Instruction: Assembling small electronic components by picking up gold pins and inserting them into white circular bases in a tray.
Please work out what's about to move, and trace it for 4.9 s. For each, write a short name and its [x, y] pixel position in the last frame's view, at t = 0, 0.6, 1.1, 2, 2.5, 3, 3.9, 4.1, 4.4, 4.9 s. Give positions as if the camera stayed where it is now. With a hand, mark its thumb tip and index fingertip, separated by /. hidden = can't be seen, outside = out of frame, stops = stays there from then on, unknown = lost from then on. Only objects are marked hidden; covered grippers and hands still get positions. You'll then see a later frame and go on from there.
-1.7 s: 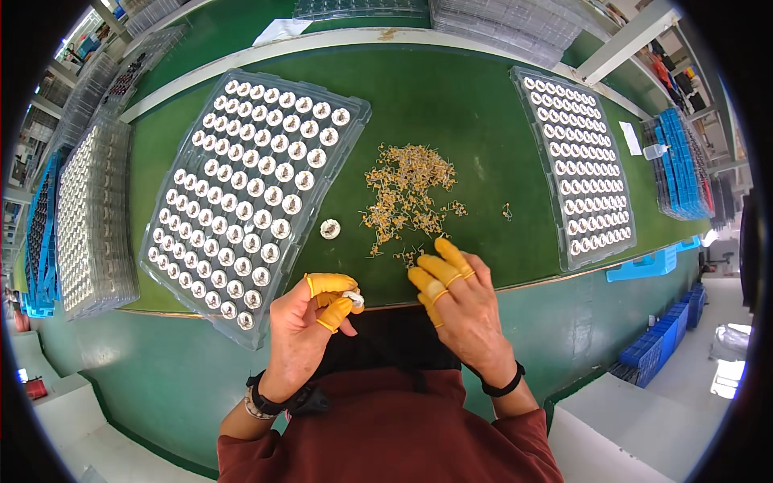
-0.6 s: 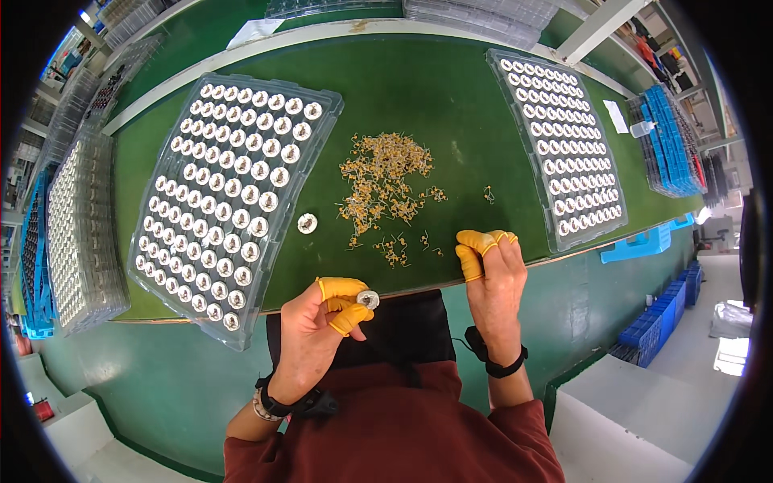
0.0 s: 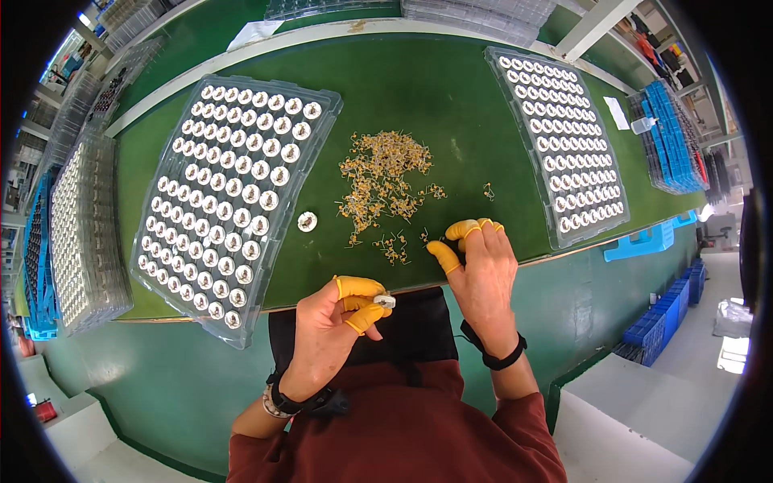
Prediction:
white circular base: [384, 301] [395, 307] [392, 308] [388, 302] [372, 290] [372, 288] [380, 298] [386, 301] [389, 301] [391, 306]
left hand: [379, 306]/[379, 289] [390, 314]/[388, 297] [387, 314]/[385, 299] [386, 311]/[382, 295] [368, 292]/[370, 273] [366, 288]/[376, 270] [374, 297]/[384, 282] [382, 300]/[387, 286] [383, 303]/[388, 287] [386, 308]/[389, 292]
right hand: [438, 247]/[456, 238] [408, 297]/[413, 286] [400, 304]/[408, 292] [391, 306]/[402, 294] [424, 259]/[427, 240] [454, 238]/[457, 223] [455, 257]/[460, 247] [456, 261]/[459, 252] [457, 260]/[462, 257] [461, 254]/[464, 243]

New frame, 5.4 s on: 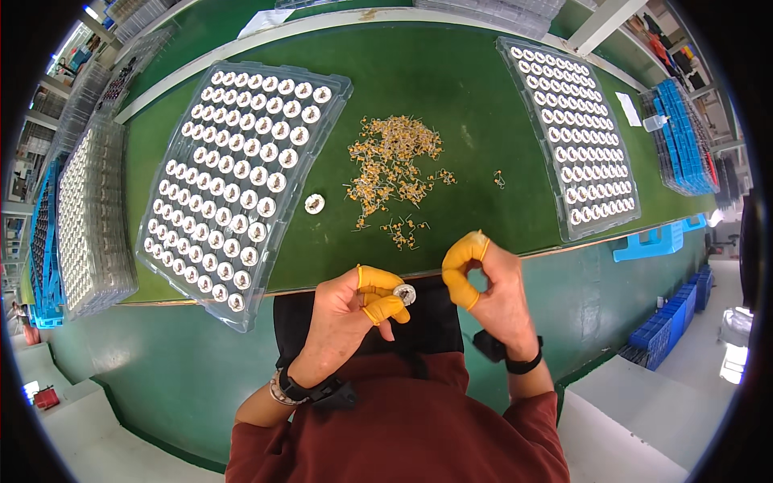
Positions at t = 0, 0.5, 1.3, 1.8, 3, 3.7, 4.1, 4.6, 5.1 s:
white circular base: [405, 295] [399, 299] [395, 300] [191, 205] hidden [181, 151] stops
white circular base: [170, 167] [170, 167] [170, 167] [170, 167] hidden [169, 178] [384, 286] stops
left hand: [398, 298]/[400, 284] [398, 303]/[395, 289] [396, 307]/[391, 293] [209, 207]/[206, 191] [192, 148]/[188, 146] [159, 194]/[163, 174] [377, 293]/[375, 275] [387, 298]/[382, 277] [385, 297]/[384, 277]
right hand: [447, 273]/[453, 265] [412, 291]/[419, 280] [403, 300]/[415, 283] [438, 232]/[444, 226] [451, 231]/[449, 217] [439, 240]/[443, 227] [398, 280]/[403, 266] stops

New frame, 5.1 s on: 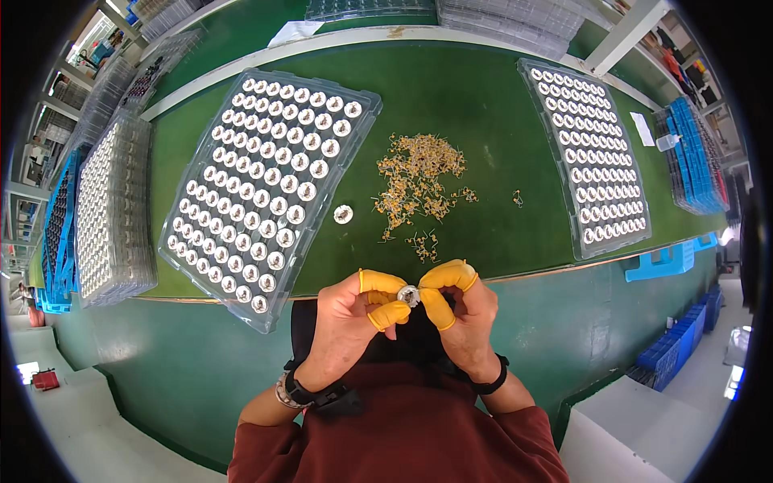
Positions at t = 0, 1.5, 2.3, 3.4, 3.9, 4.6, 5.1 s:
white circular base: [408, 296] [392, 287] [399, 289] [417, 299] [416, 298] [305, 261] [179, 188]
left hand: [406, 306]/[405, 287] [387, 289]/[393, 271] [394, 289]/[403, 272] [413, 305]/[412, 291] [416, 311]/[412, 295] [304, 264]/[303, 248] [188, 186]/[189, 177]
right hand: [418, 290]/[427, 280] [442, 256]/[446, 247] [437, 262]/[448, 251] [426, 294]/[432, 283] [423, 301]/[429, 292] [511, 203]/[519, 195] [534, 198]/[543, 198]

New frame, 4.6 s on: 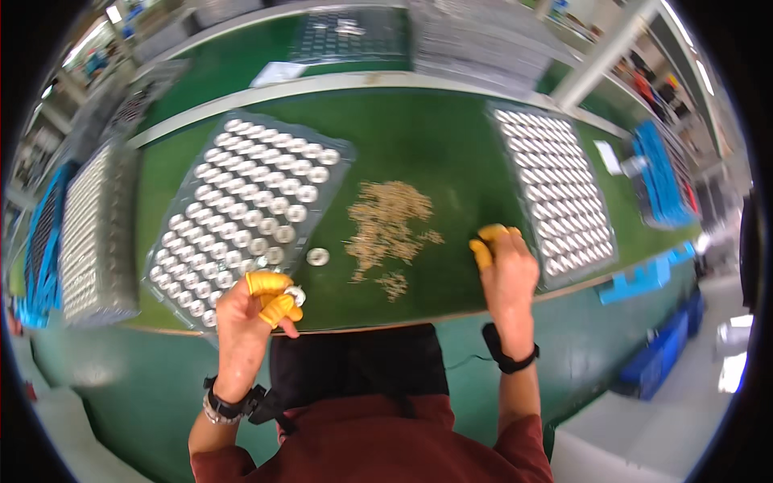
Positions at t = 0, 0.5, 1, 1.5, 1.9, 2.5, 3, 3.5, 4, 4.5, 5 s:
white circular base: [294, 296] [176, 216] [201, 186] stops
white circular base: [194, 210] [194, 210] [194, 210] [198, 206] [203, 217] [344, 320] [374, 333] [391, 336] stops
left hand: [290, 298]/[290, 284] [182, 214]/[184, 206] [202, 181]/[199, 177] [191, 205]/[188, 197] [191, 225]/[191, 215] [342, 325]/[339, 310] [372, 335]/[374, 320] [387, 343]/[387, 328] [393, 348]/[391, 333] stops
right hand: [485, 245]/[492, 237] [507, 239]/[515, 239] [472, 270]/[477, 265] [426, 295]/[433, 285] [407, 297]/[416, 287] [465, 282]/[469, 272] [466, 273]/[471, 266] [463, 277]/[473, 279] [408, 335]/[414, 327] [405, 337]/[412, 329] [397, 342]/[408, 331]

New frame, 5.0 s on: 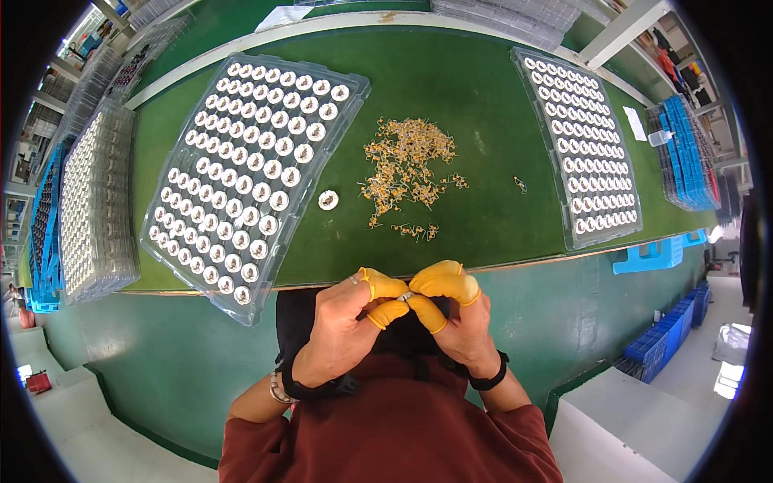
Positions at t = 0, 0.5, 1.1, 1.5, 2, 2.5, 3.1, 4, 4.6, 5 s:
white circular base: [406, 296] [383, 280] [382, 275] [394, 285] [408, 292] [410, 296] [405, 301] [206, 191] [193, 156] [190, 156]
left hand: [404, 305]/[403, 287] [381, 282]/[386, 262] [378, 281]/[388, 257] [389, 288]/[394, 265] [403, 300]/[404, 282] [406, 304]/[405, 288] [404, 310]/[400, 296] [200, 192]/[198, 187] [183, 157]/[179, 151] [204, 166]/[200, 158]
right hand: [408, 298]/[421, 285] [435, 243]/[445, 224] [481, 235]/[487, 222] [451, 239]/[457, 229] [419, 286]/[428, 275] [418, 289]/[427, 278] [411, 305]/[418, 293] [493, 266]/[496, 254] [491, 259]/[497, 252] [489, 257]/[500, 252]

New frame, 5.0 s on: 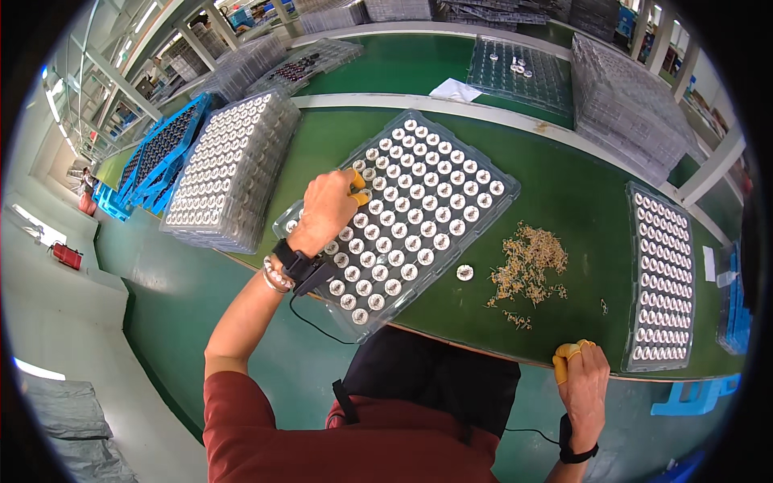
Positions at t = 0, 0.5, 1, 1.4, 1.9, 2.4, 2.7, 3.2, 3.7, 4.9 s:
white circular base: [376, 206] [359, 203] [473, 348] [481, 363] [479, 363] [482, 362] [469, 357] [475, 348] [476, 355] [485, 367]
left hand: [358, 197]/[356, 188] [358, 203]/[352, 193] [465, 353]/[468, 338] [474, 371]/[479, 354] [474, 370]/[478, 355] [475, 373]/[480, 353] [462, 356]/[469, 347] [468, 342]/[481, 336] [474, 350]/[486, 344] [483, 371]/[483, 358]
right hand: [559, 361]/[569, 359] [565, 362]/[568, 359] [496, 355]/[506, 347] [488, 362]/[500, 356] [488, 360]/[501, 360] [481, 364]/[499, 358] [501, 357]/[514, 344] [542, 331]/[551, 323] [548, 336]/[554, 330] [500, 367]/[509, 361]

